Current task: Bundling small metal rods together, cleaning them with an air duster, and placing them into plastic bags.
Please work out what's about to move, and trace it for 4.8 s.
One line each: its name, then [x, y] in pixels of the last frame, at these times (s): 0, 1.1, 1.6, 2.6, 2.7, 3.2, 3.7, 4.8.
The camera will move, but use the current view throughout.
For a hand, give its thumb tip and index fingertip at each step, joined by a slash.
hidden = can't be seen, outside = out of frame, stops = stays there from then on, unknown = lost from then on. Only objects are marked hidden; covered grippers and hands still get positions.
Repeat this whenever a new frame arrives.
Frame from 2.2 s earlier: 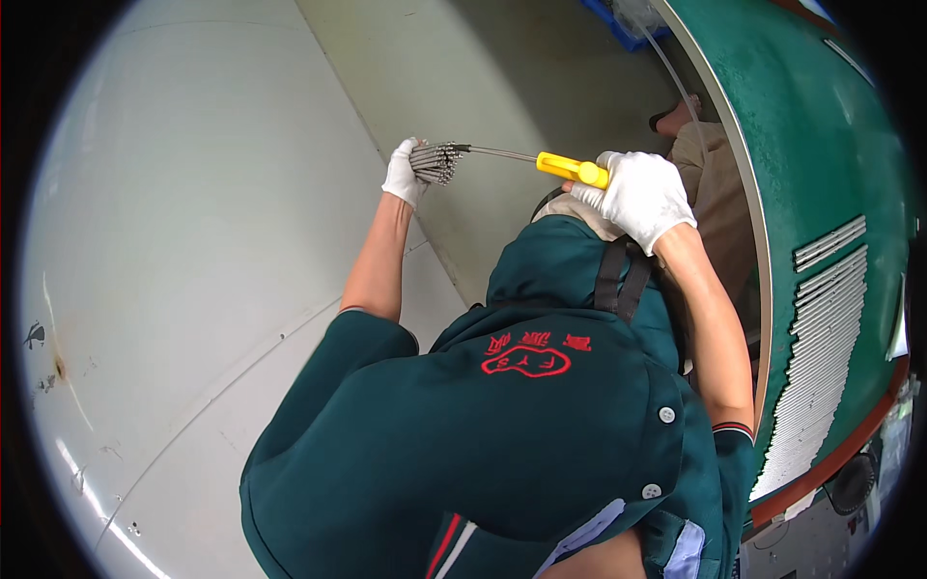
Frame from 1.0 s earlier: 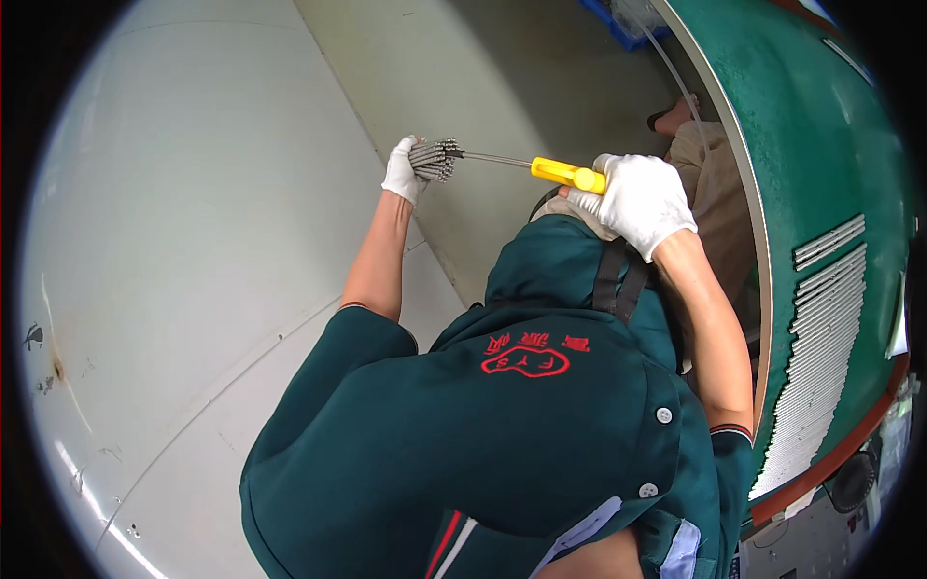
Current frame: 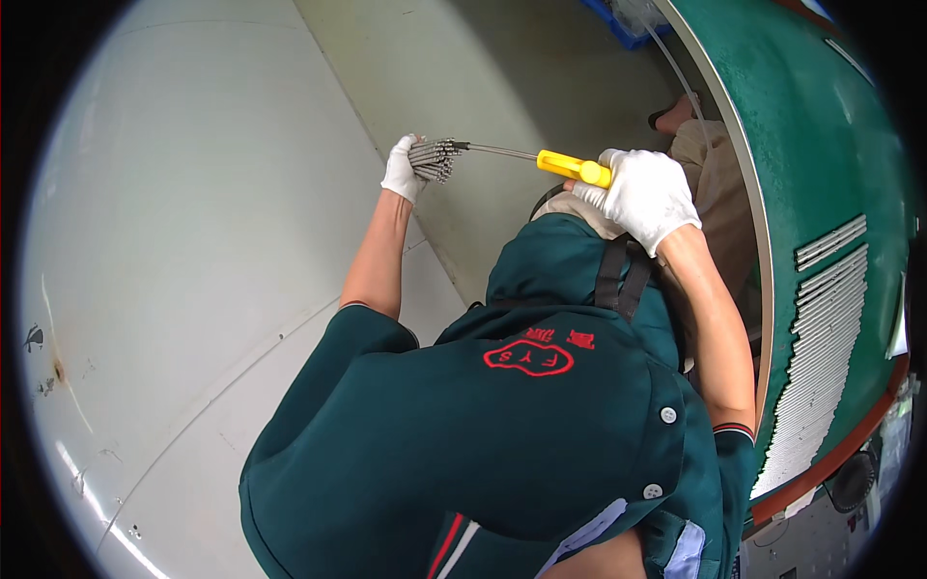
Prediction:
yellow air duster gun: [572, 168] [608, 169] [613, 165] [612, 176] [610, 177] [611, 162] outside outside
bundle of metal rods: [432, 159] [459, 138] [462, 132] [453, 153] [452, 153] [446, 153] [485, 149] [524, 140]
left hand: [409, 135]/[415, 139] [439, 116]/[448, 128] [442, 114]/[454, 129] [423, 126]/[430, 131] [421, 126]/[428, 130] [416, 126]/[428, 129] [470, 122]/[472, 133] [508, 123]/[522, 135]
right hand: [564, 192]/[603, 179] [592, 184]/[608, 149] [597, 180]/[615, 150] [602, 194]/[632, 184] [601, 196]/[632, 187] [599, 183]/[611, 161] outside [543, 202]/[637, 105]

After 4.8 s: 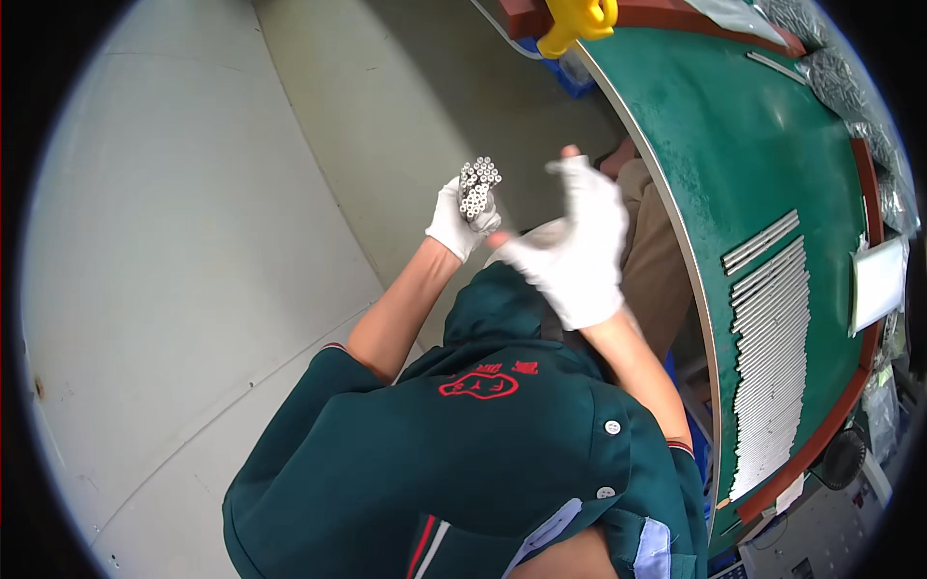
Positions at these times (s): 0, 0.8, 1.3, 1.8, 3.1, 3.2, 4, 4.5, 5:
bundle of metal rods: [479, 191] [507, 210] [492, 215] [508, 220] [785, 144] [774, 145] [818, 111] [810, 118] [798, 95]
clear plastic bag: [739, 17] [739, 17] [739, 17] [739, 17] [739, 17] [739, 17] [739, 17] outside outside
left hand: [466, 176]/[477, 186] [481, 204]/[502, 203] [483, 195]/[504, 200] [498, 180]/[506, 188] [726, 117]/[710, 57] [781, 211]/[754, 65] [844, 105]/[816, 92] [723, 28]/outside [693, 0]/outside
right hand: [490, 240]/[566, 148] [481, 213]/[491, 192] [472, 226]/[489, 191] [483, 228]/[509, 191] [748, 106]/[786, 100] [739, 116]/[772, 105] [778, 155]/[785, 138] [788, 157]/[794, 152] [778, 140]/[784, 132]

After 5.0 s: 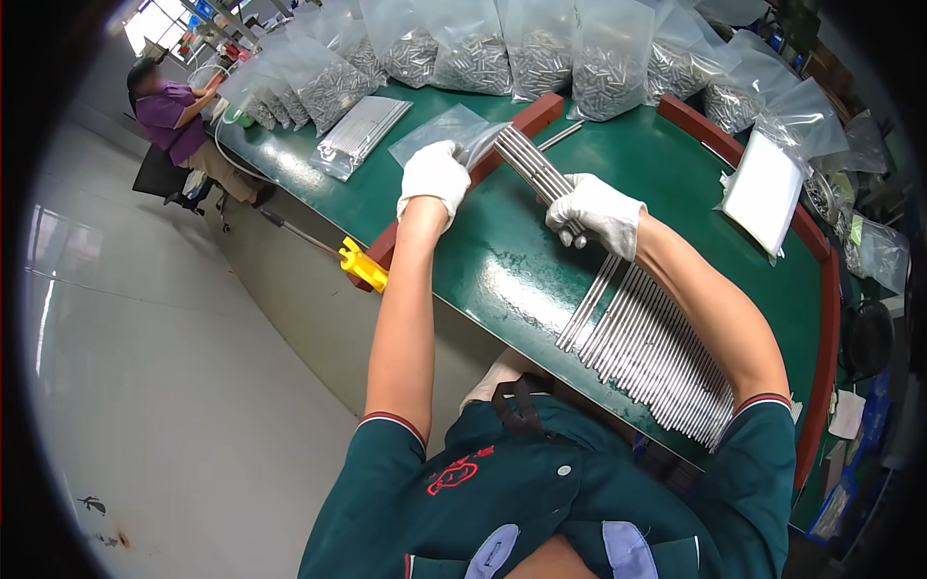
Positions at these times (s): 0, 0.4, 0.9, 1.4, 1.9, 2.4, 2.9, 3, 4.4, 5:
bundle of metal rods: [539, 171] [501, 167] [529, 186] [551, 197] [557, 199] [552, 208] [576, 196] [576, 187] hidden [644, 152]
clear plastic bag: [449, 136] [460, 129] [474, 137] [479, 150] [483, 139] [505, 136] [542, 155] [566, 163] [615, 148] [646, 161]
left hand: [453, 162]/[453, 151] [451, 153]/[443, 152] [451, 142]/[443, 137] [448, 141]/[443, 136] [453, 147]/[449, 141] [488, 155]/[479, 146] [537, 218]/[547, 204] [564, 225]/[575, 215] [674, 183]/[678, 170] [649, 191]/[655, 184]
right hand: [546, 223]/[550, 210] [518, 218]/[518, 207] [547, 236]/[539, 225] [563, 250]/[561, 235] [567, 256]/[566, 240] [560, 266]/[561, 250] [560, 226]/[560, 226] [559, 242]/[551, 234] [623, 176]/[628, 162] [631, 173]/[643, 174]

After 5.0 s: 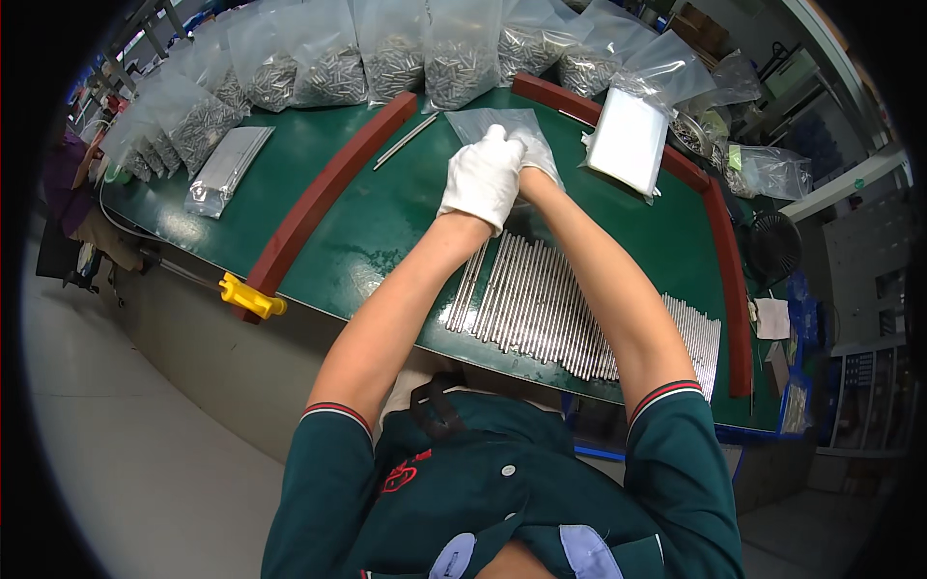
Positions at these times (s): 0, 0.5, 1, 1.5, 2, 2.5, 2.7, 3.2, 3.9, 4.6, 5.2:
bundle of metal rods: [498, 127] [494, 132] [495, 139] [495, 140] [491, 156] stops
clear plastic bag: [500, 133] [498, 139] [501, 150] [503, 153] [498, 169] stops
left hand: [506, 160]/[511, 152] [482, 168]/[474, 166] [477, 192]/[465, 183] [472, 190]/[462, 184] [428, 270]/[420, 261] [475, 306]/[465, 295] [473, 301]/[468, 288] [475, 270]/[472, 265] [451, 264]/[447, 251] [269, 398]/[285, 404] [280, 404]/[282, 395]
right hand: [488, 151]/[501, 150] [486, 150]/[509, 144] [468, 185]/[471, 150] [458, 179]/[464, 143] [632, 320]/[631, 309] [570, 319]/[569, 311] [540, 268]/[525, 258] [521, 263]/[506, 256] [521, 266]/[514, 255] [605, 270]/[594, 251] [610, 280]/[601, 262]

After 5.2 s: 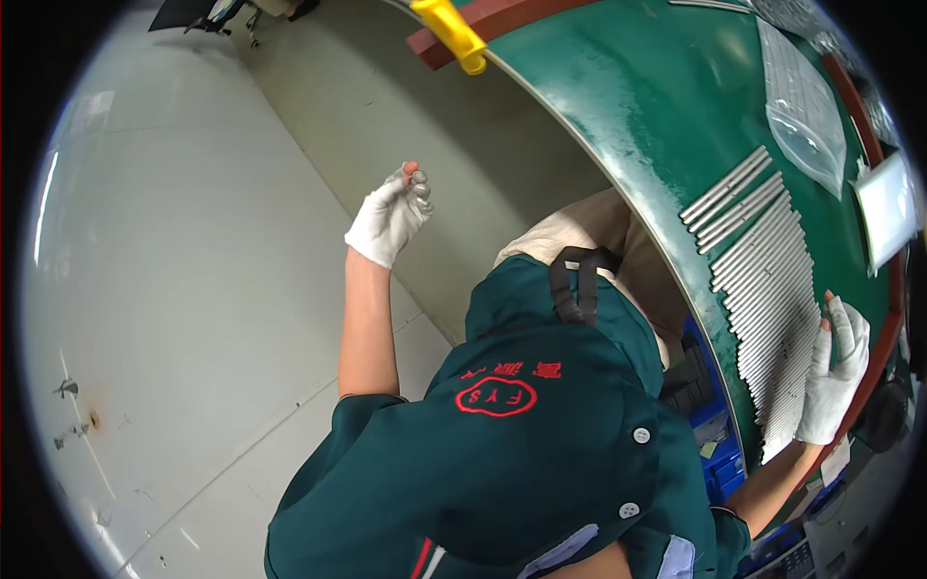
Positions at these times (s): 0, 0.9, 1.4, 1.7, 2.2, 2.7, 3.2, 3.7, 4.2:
bundle of metal rods: [758, 258] [758, 258] [758, 258] [758, 258] [752, 276] [723, 230] [703, 177] [751, 178] [748, 178]
left hand: [404, 175]/[411, 166] [668, 152]/[672, 138] [690, 158]/[684, 136] [695, 159]/[686, 134] [707, 165]/[700, 137] [721, 171]/[703, 130] [718, 162]/[714, 119] [733, 236]/[736, 167] [739, 219]/[730, 171]
right hand: [824, 321]/[829, 299] [767, 384]/[773, 374] [755, 381]/[763, 352] [781, 365]/[787, 355] [787, 338]/[793, 337] [762, 317]/[763, 287] [739, 252]/[751, 246] [750, 233]/[761, 211] [786, 222]/[791, 207]

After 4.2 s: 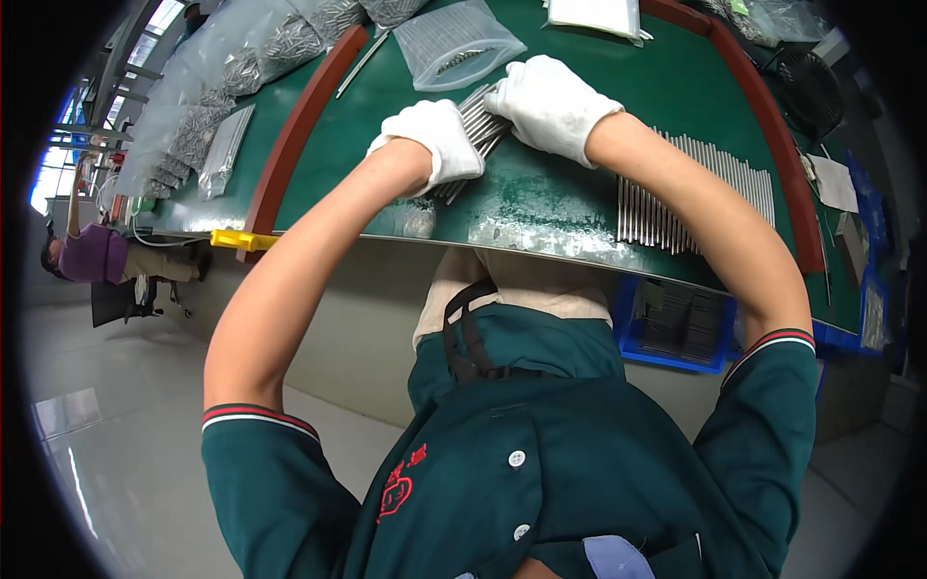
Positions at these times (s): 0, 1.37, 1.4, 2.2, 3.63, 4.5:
left hand: [465, 159]/[442, 143] [442, 168]/[433, 152] [442, 169]/[435, 152] [446, 157]/[442, 131] [400, 144]/[385, 107] [415, 138]/[403, 134]
right hand: [514, 114]/[504, 103] [499, 122]/[489, 115] [500, 123]/[490, 115] [491, 111]/[482, 106] [307, 162]/[301, 143] [257, 174]/[282, 130]

